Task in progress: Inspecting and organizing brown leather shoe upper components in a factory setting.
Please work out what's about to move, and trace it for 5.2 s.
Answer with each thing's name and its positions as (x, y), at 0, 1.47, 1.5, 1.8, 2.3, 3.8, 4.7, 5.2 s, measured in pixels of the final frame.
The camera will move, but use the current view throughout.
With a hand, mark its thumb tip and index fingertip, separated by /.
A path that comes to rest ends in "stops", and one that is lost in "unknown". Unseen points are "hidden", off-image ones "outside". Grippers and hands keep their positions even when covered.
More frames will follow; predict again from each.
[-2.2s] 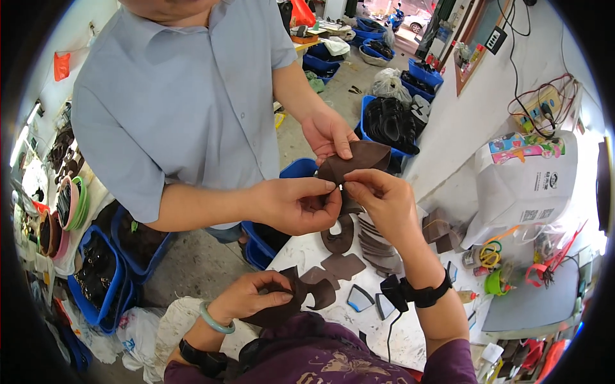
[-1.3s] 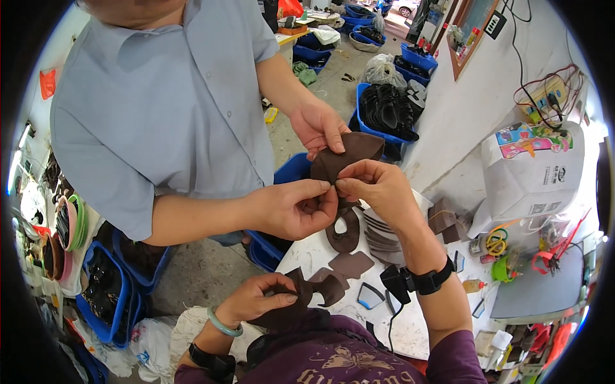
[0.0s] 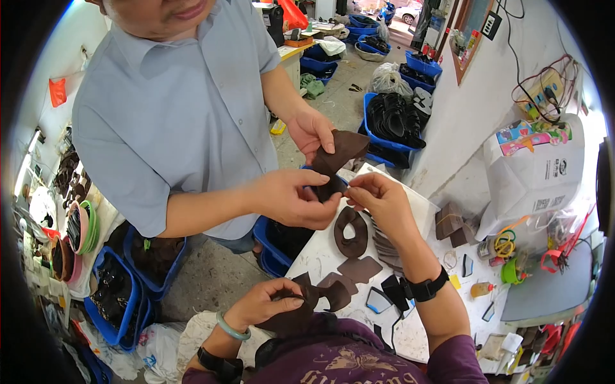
brown leather shoe upper: (298, 305) (312, 318) (313, 319) (333, 309) (373, 301) (378, 304) (358, 318) (371, 311)
left hand: (298, 302)/(299, 295) (314, 313)/(316, 303) (317, 313)/(319, 303) (352, 297)/(358, 287) (323, 184)/(320, 167) (324, 197)/(311, 189) (363, 306)/(366, 297) (364, 310)/(368, 303)
right hand: (353, 189)/(351, 185) (329, 319)/(319, 290) (332, 318)/(323, 290) (350, 309)/(350, 287) (385, 295)/(390, 289) (391, 300)/(397, 292) (376, 307)/(376, 297) (380, 307)/(377, 300)

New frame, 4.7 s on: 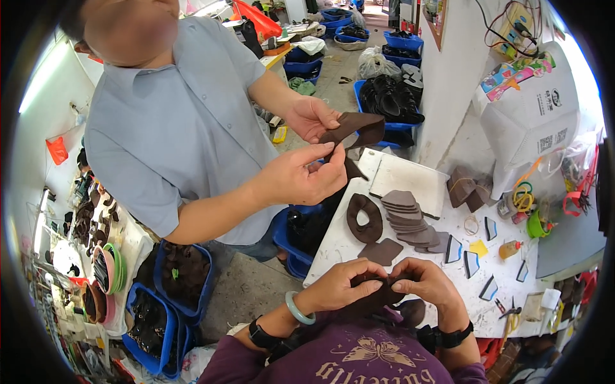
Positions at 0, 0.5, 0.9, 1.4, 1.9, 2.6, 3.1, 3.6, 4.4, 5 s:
brown leather shoe upper: (377, 300) (389, 289) (388, 289) (387, 289) (386, 307) (381, 314) (385, 314) (379, 317) stops
left hand: (379, 286)/(381, 277) (380, 289)/(383, 282) (382, 288)/(382, 280) (377, 282)/(374, 277) (377, 304)/(376, 300) (378, 310)/(377, 297) (380, 313)/(381, 298) (372, 315)/(371, 304) (381, 318)/(381, 304) (375, 319)/(376, 312)
right hand: (394, 285)/(392, 275) (398, 284)/(395, 277) (401, 281)/(397, 275) (400, 281)/(396, 277) (387, 291)/(386, 294) (389, 299)/(386, 302) (393, 298)/(390, 302) (393, 314)/(388, 309) (389, 317)/(383, 316) (389, 320)/(384, 317)

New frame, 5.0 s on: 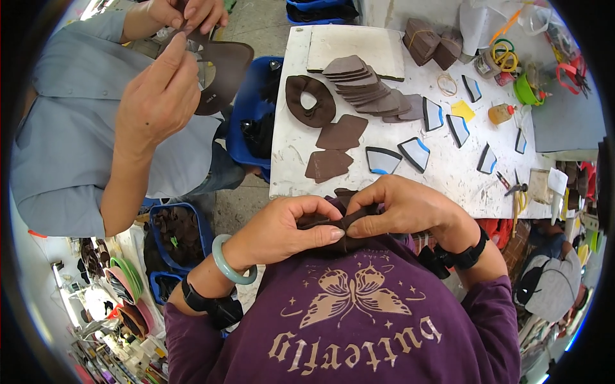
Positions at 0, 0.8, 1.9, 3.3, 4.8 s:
brown leather shoe upper: (341, 230) (330, 217) (324, 150) (332, 156) (332, 185)
left hand: (335, 235)/(337, 222) (328, 202)/(333, 194) (314, 150)/(316, 141) (319, 149)/(324, 136) (331, 198)/(338, 179)
right hand: (354, 233)/(350, 227) (348, 204)/(348, 198) (347, 132)/(333, 127) (344, 156)/(343, 131) (348, 203)/(343, 175)

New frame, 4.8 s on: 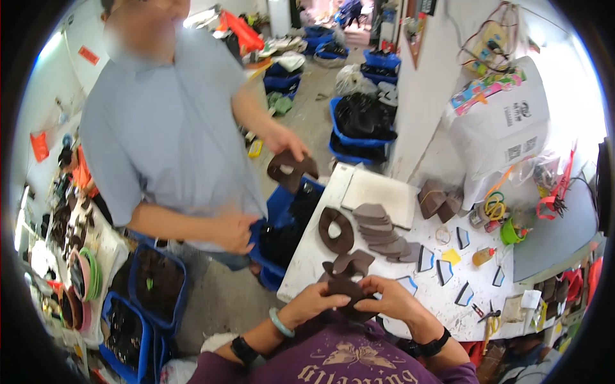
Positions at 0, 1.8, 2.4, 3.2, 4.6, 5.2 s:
left hand: (345, 301)/(351, 291) (350, 285)/(357, 282) (353, 297)/(355, 276) (352, 292)/(355, 270) (348, 295)/(353, 287) (344, 291)/(352, 286)
right hand: (358, 306)/(357, 289) (364, 298)/(363, 291) (362, 300)/(367, 278) (366, 301)/(362, 292) (355, 299)/(349, 296) (363, 293)/(355, 290)

